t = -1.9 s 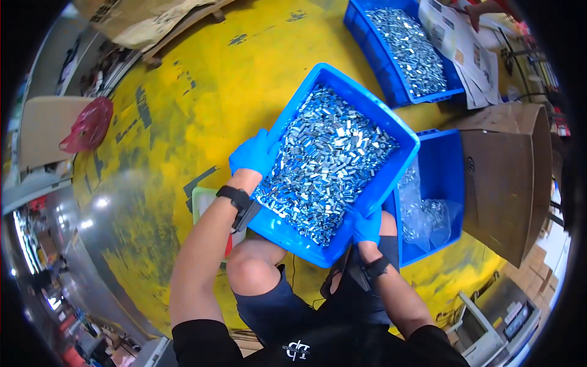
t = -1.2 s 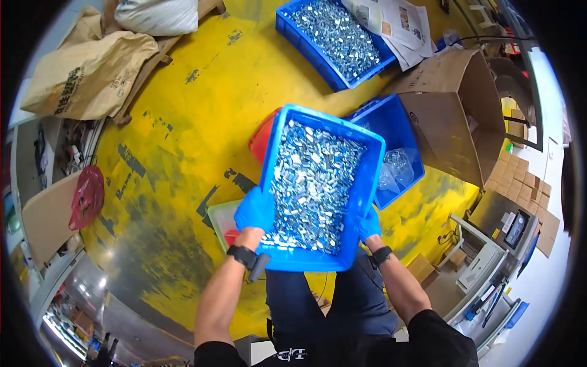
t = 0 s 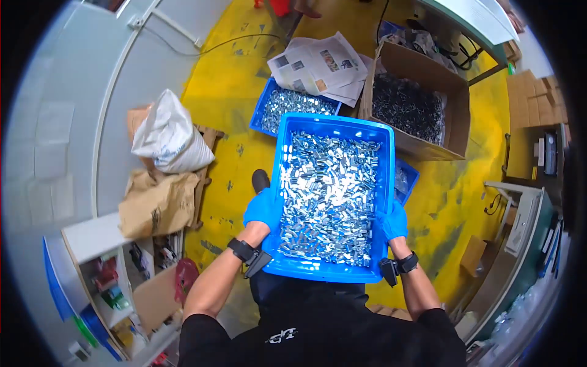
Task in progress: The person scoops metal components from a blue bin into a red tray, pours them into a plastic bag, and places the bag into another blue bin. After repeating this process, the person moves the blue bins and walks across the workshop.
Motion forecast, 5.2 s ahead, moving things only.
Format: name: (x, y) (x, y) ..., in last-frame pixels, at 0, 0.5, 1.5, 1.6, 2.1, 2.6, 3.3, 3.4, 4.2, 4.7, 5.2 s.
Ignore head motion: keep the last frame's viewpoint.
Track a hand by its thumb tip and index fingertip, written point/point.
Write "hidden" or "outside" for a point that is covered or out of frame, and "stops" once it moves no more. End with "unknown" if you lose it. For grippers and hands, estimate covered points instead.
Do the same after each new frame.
blue plastic bin: (330, 197) (302, 170) (292, 158) (288, 157) (285, 151) (286, 137) (285, 128) (285, 129) (277, 120) stops
left hand: (281, 196)/(274, 197) (270, 161)/(266, 160) (265, 142)/(264, 145) (262, 143)/(262, 147) (265, 127)/(264, 132) (257, 111)/(259, 108) (260, 105)/(262, 106) (258, 109)/(260, 108) (253, 95)/(257, 98) stops
right hand: (380, 211)/(383, 204) (337, 178)/(351, 168) (320, 157)/(328, 147) (319, 162)/(328, 150) (325, 142)/(328, 139) (323, 126)/(326, 128) (296, 113)/(316, 114) (294, 113)/(313, 112) (295, 102)/(309, 104) (296, 112)/(313, 113) (295, 114)/(313, 118)

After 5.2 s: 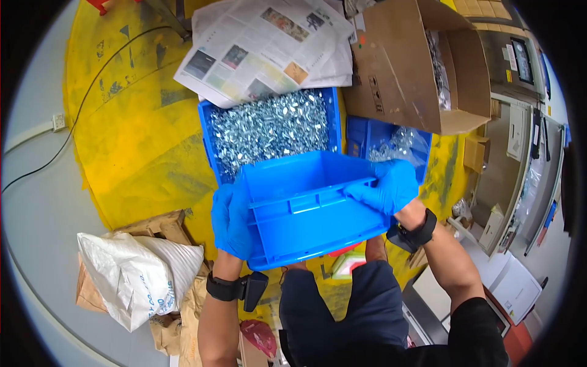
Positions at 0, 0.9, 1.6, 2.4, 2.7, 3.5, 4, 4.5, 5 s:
blue plastic bin: (310, 207) (380, 249) (456, 223) (436, 179) stops
left hand: (238, 197)/(241, 189) (296, 280)/(295, 260) (259, 362)/(242, 349) outside outside (258, 358)/(260, 359) (265, 344)/(267, 342) (273, 344)/(276, 342) (330, 341)/(332, 341)
right hand: (350, 194)/(367, 175) (395, 276)/(422, 265) (453, 236)/(452, 230) (436, 203)/(436, 198) (428, 235)/(428, 233) (447, 284)/(451, 278) (447, 293)/(453, 284) (456, 247)/(456, 234) (470, 237)/(470, 224)

